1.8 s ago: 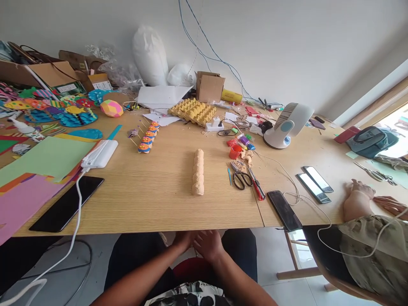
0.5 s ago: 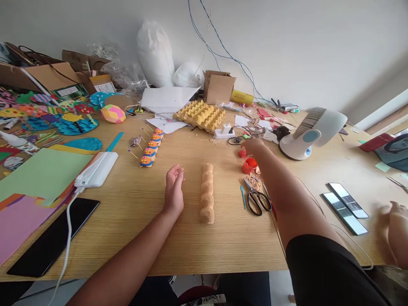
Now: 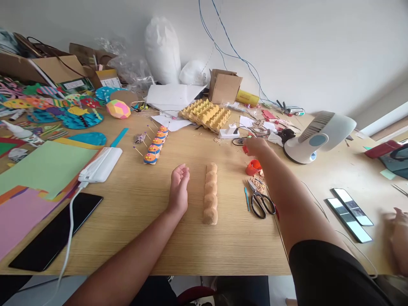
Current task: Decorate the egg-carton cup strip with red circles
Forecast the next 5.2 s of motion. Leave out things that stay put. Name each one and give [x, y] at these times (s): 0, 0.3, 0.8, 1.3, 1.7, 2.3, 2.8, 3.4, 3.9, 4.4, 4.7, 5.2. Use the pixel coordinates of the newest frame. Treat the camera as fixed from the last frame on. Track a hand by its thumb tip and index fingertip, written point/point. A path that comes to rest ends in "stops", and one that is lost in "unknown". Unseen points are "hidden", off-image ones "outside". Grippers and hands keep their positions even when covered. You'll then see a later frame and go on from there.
red clay in clear plastic packet: [246, 150] [253, 148] [224, 188] [219, 194] [220, 193] [218, 195] [219, 195] [219, 195] [217, 198] [219, 182] [215, 186] [214, 188]
left hand: [186, 171]/[184, 165] [195, 176]/[193, 168] [211, 189]/[211, 187] [211, 189]/[210, 188] [211, 191]/[212, 193] [211, 190]/[211, 194] [211, 189]/[211, 195] [211, 191]/[213, 195] [206, 192]/[206, 198] [209, 189]/[212, 188] [215, 197]/[216, 199] [211, 197]/[216, 196]
right hand: [249, 152]/[245, 146] [253, 144]/[255, 135] [221, 195]/[225, 184] [209, 204]/[212, 181] [208, 200]/[214, 179] [207, 201]/[211, 180] [207, 203]/[213, 181] [207, 206]/[212, 182] [205, 208]/[208, 186] [210, 199]/[219, 185] [210, 199]/[217, 199] [215, 196]/[215, 203]

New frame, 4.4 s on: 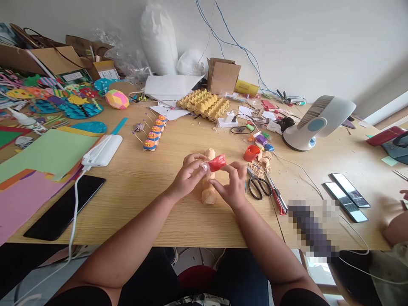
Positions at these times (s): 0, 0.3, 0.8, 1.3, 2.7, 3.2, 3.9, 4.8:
red clay in clear plastic packet: [216, 163] [213, 168] [211, 169] [212, 174] [218, 171] stops
left hand: [207, 169]/[210, 170] [212, 178]/[213, 180] [209, 178]/[213, 177] [209, 178]/[211, 182] [206, 169]/[206, 168] [207, 172]/[209, 169] [212, 174]/[213, 170] [207, 170]/[207, 170]
right hand: [208, 180]/[217, 166] [207, 179]/[214, 180] [213, 177]/[213, 184] [213, 179]/[213, 186] [211, 175]/[212, 162] [209, 177]/[211, 165] [208, 178]/[210, 170] [208, 176]/[209, 170]

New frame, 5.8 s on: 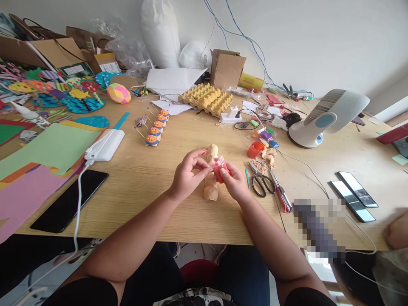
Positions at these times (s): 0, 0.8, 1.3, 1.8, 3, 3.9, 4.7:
yellow egg-carton cup strip: [212, 173] [212, 173] [212, 173] [212, 173] [212, 173] [212, 169] [217, 157]
red clay in clear plastic packet: [220, 172] [221, 172] [220, 170] [219, 170] hidden [245, 175] [245, 175]
small piece of red clay: hidden hidden hidden hidden [200, 151] [208, 162] [212, 161]
left hand: [212, 169]/[206, 152] [214, 172]/[214, 155] [211, 170]/[215, 157] [210, 166]/[206, 155] [206, 161]/[201, 151] [208, 161]/[208, 162] [217, 175]/[215, 155]
right hand: [220, 169]/[212, 164] [217, 170]/[212, 163] [217, 170]/[212, 161] [215, 172]/[211, 160] [236, 162]/[233, 166] [210, 174]/[214, 171] [223, 160]/[224, 166]

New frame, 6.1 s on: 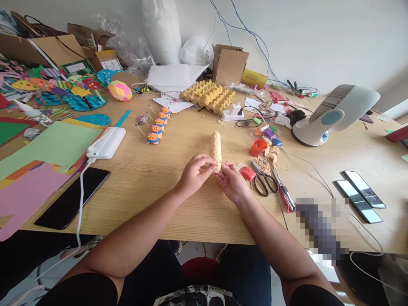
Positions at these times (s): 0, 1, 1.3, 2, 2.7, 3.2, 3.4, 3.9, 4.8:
right hand: [221, 164]/[227, 165] [219, 165]/[221, 165] [217, 166]/[218, 167] [217, 168]/[217, 168] stops

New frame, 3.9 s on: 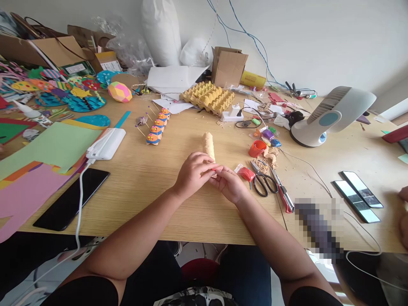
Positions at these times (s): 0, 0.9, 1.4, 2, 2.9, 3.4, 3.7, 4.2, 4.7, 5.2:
left hand: [214, 169]/[221, 167] [215, 172]/[216, 170] [215, 168]/[216, 168] [213, 166]/[215, 165] [214, 167]/[215, 164] [215, 165]/[213, 162] [215, 165]/[205, 163] stops
right hand: [217, 169]/[217, 171] [218, 168]/[215, 171] [217, 168]/[217, 171] [220, 165]/[221, 167] [219, 166]/[221, 164] stops

